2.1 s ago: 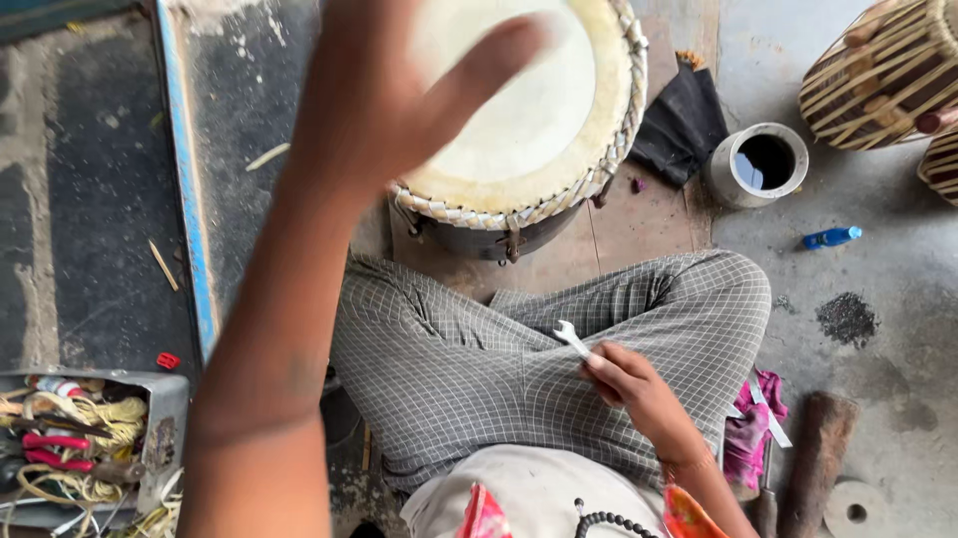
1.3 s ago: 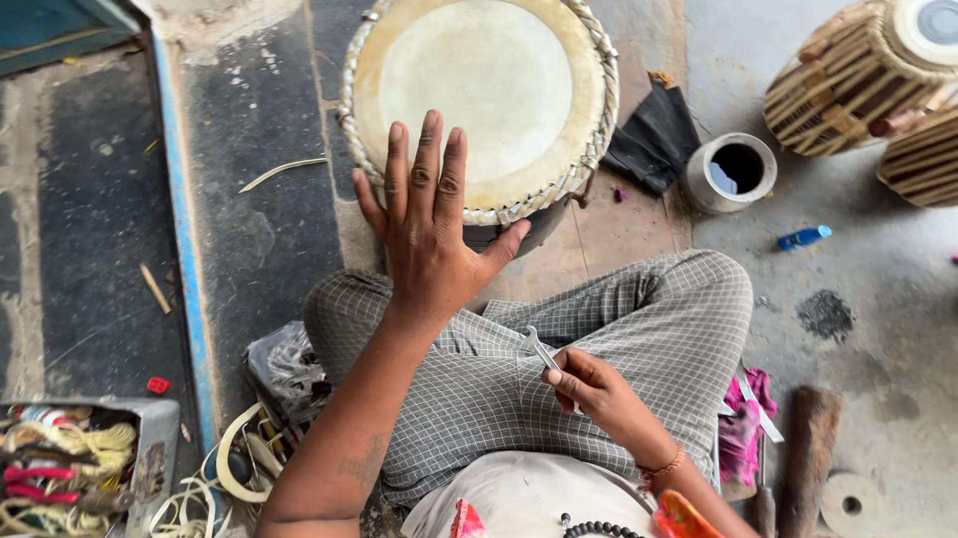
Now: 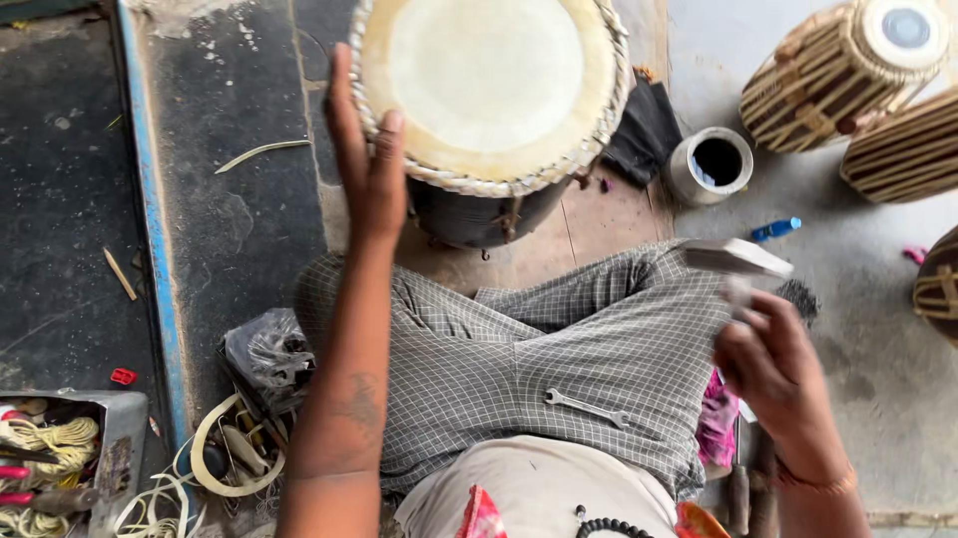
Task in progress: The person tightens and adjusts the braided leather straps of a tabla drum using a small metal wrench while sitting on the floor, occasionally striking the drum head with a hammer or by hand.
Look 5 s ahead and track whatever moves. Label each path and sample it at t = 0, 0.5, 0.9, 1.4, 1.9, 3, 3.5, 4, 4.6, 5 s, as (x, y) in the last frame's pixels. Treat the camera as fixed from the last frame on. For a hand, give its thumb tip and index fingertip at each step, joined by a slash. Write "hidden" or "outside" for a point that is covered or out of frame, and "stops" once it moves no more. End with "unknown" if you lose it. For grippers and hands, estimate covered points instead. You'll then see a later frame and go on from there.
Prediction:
dark drum with cream head and braided rim: (486, 87) (495, 84) (497, 75) (486, 75) (488, 81) (502, 88) (508, 90) (500, 76) (500, 76) (497, 93)
small silver wrench: (587, 408) (587, 408) (587, 408) (587, 408) (587, 408) (587, 408) (587, 408) (587, 408) (587, 408) (566, 404)
steel hammer: (739, 291) (484, 177) (547, 164) (827, 94) (699, 61) outside outside outside (721, 424) (715, 415)
left hand: (395, 113)/(341, 59) (388, 115)/(344, 54) (390, 112)/(353, 49) (383, 110)/(343, 44) (385, 117)/(347, 49) (397, 124)/(355, 58) (397, 119)/(341, 53) (466, 145)/(386, 47) (550, 166)/(498, 58) (557, 200)/(510, 93)
right hand: (733, 330)/(725, 301) (533, 229)/(506, 159) (589, 230)/(576, 161) (788, 182)/(799, 119) (722, 102)/(716, 47) outside outside outside (725, 396)/(727, 391) (589, 405)/(584, 392)

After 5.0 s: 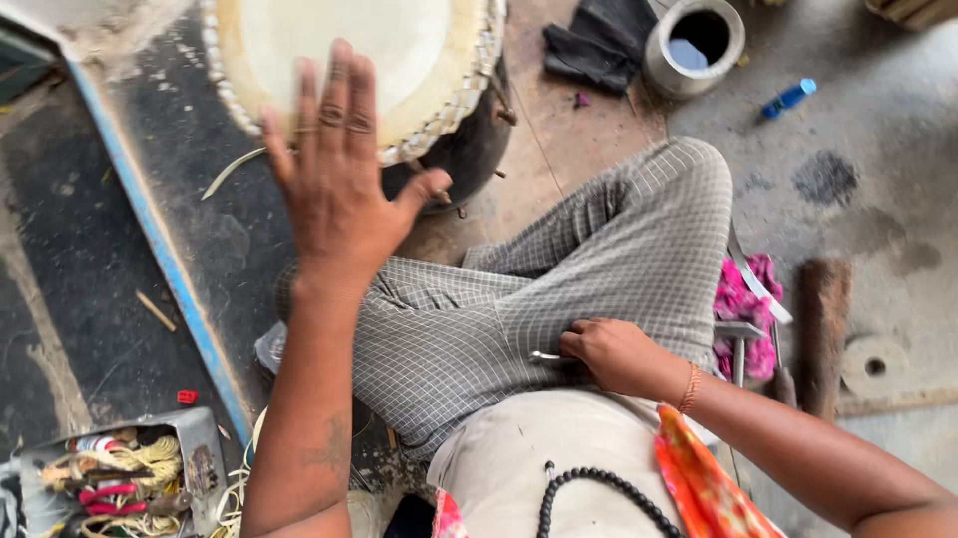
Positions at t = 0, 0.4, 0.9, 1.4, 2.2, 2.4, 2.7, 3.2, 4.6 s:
dark drum with cream head and braided rim: (367, 52) (359, 35) (369, 37) (362, 36) (371, 39) (385, 32) (375, 30) (377, 31) (377, 39)
small silver wrench: (560, 356) (452, 265) (480, 231) (440, 252) (453, 286) (481, 242) (459, 314) (462, 225) (463, 282)
left hand: (443, 174)/(347, 64) (437, 152)/(393, 86) (438, 146)/(403, 92) (437, 144)/(399, 91) (440, 154)/(408, 108) (425, 164)/(403, 118) (362, 173)/(346, 104) (450, 160)/(428, 127) (441, 164)/(419, 143)
right hand: (575, 359)/(568, 346) (438, 278)/(455, 266) (472, 225)/(474, 233) (426, 247)/(417, 259) (449, 242)/(442, 264) (469, 238)/(473, 261) (439, 300)/(444, 311) (443, 228)/(428, 217) (457, 269)/(457, 278)

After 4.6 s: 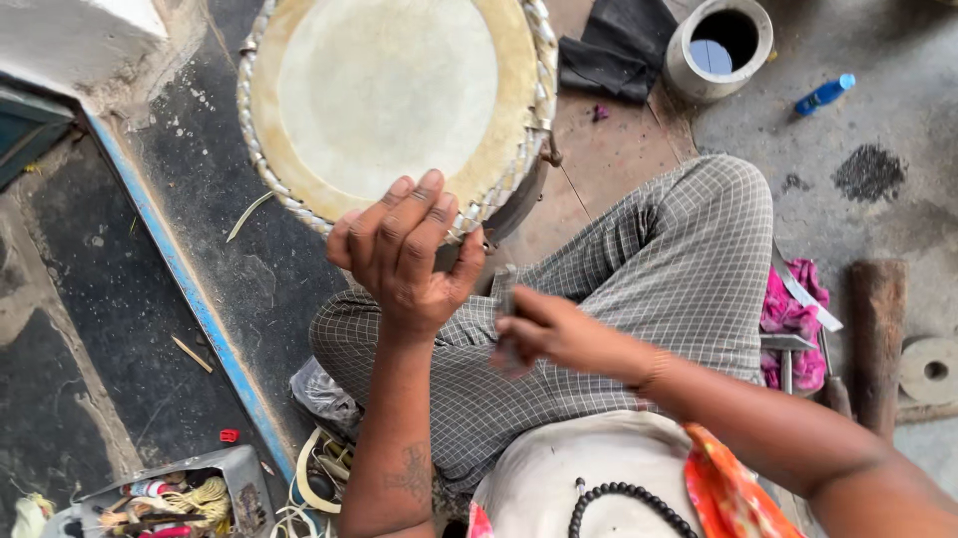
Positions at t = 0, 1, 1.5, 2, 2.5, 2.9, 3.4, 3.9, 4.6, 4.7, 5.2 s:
small silver wrench: (504, 314) (484, 267) (519, 305) (476, 329) (521, 256) (479, 273) (526, 275) (475, 307) (550, 252) (548, 274) (534, 270)
left hand: (478, 226)/(454, 210) (479, 233)/(452, 216) (475, 235)/(449, 217) (475, 233)/(450, 216) (472, 231)/(445, 217) (473, 232)/(445, 218) (475, 244)/(446, 228) (474, 236)/(447, 221) stops
right hand: (501, 314)/(501, 319) (463, 289)/(451, 299) (516, 309)/(519, 321) (474, 310)/(462, 324) (532, 262)/(545, 288) (463, 300)/(448, 306) (525, 280)/(540, 301) (477, 293)/(470, 304) (555, 258)/(558, 278) (549, 283)/(550, 292) (451, 296)/(440, 287)

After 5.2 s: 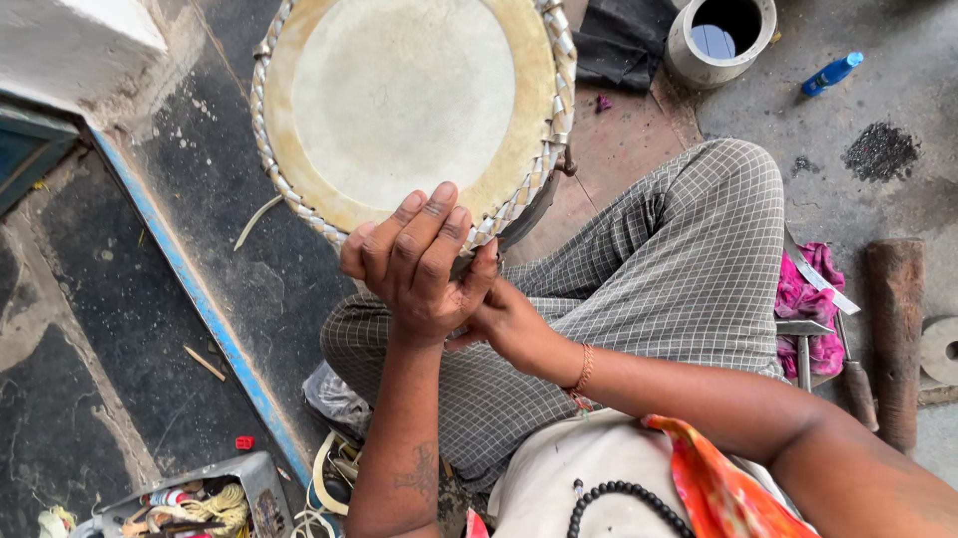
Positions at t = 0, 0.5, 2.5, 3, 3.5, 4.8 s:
dark drum with cream head and braided rim: (409, 105) (403, 102) (408, 117) hidden hidden (404, 134)
small silver wrench: (550, 267) (536, 263) (479, 315) (527, 275) (459, 304) (495, 326)
left hand: (492, 239)/(464, 221) (492, 247)/(466, 234) (595, 15)/outside unknown
right hand: (464, 296)/(452, 287) (547, 266)/(565, 298) (479, 296)/(472, 311) (528, 289)/(536, 308) (459, 295)/(448, 306) (490, 322)/(491, 336)

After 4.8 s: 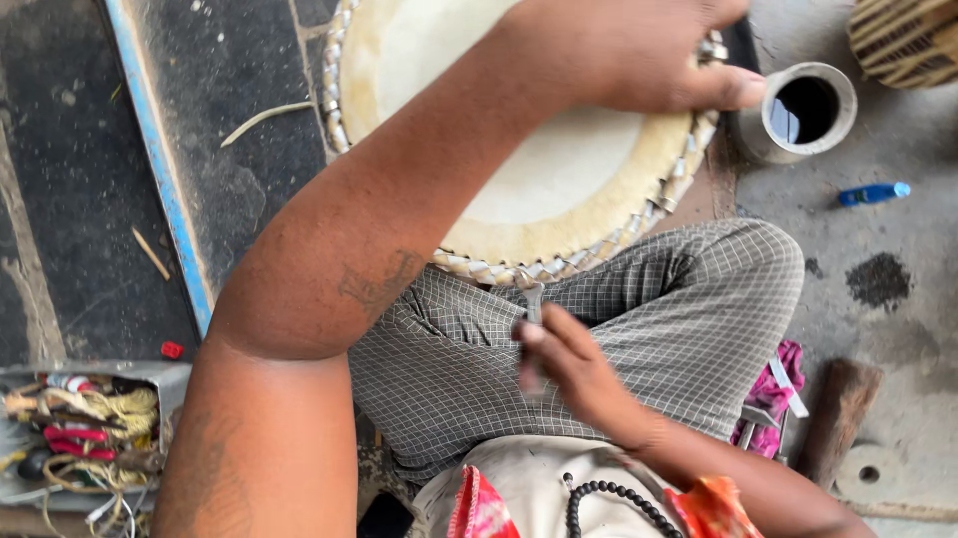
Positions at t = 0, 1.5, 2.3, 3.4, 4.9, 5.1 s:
dark drum with cream head and braided rim: (524, 105) (520, 94) (517, 85) (535, 98) stops
small silver wrench: (531, 332) (486, 321) (544, 340) (572, 297) (561, 333) (499, 341)
left hand: (762, 95)/(726, 29) (758, 81)/(717, 16) (763, 78)/(724, 6) (755, 99)/(712, 35) (777, 70)/(740, 36) (779, 62)/(727, 49)
right hand: (531, 327)/(522, 340) (488, 308)/(468, 315) (538, 343)/(537, 352) (573, 303)/(585, 323) (558, 337)/(550, 353) (499, 342)/(493, 345)

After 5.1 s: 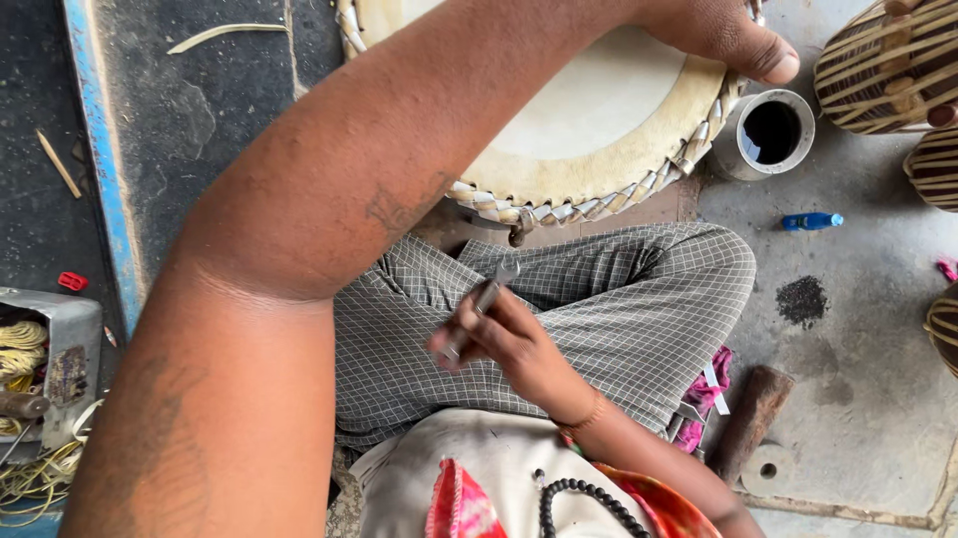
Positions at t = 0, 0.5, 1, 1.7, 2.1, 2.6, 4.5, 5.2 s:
dark drum with cream head and braided rim: (542, 72) (542, 79) (554, 66) (545, 70) (533, 80) (547, 62) (558, 40) (552, 53)
small silver wrench: (477, 311) (462, 288) (556, 274) (462, 277) (547, 286) (464, 302) (505, 267) (534, 315)
left hand: (785, 71)/(733, 56) (784, 88)/(753, 23) (790, 78)/(752, 15) (787, 81)/(758, 22) (778, 118)/(752, 44) (782, 85)/(761, 20) (807, 8)/outside (806, 30)/(736, 26)
right hand: (478, 311)/(470, 315) (474, 277)/(454, 282) (562, 280)/(569, 310) (472, 265)/(453, 266) (549, 298)/(558, 327) (467, 297)/(450, 308) (512, 262)/(503, 262) (532, 318)/(523, 313)

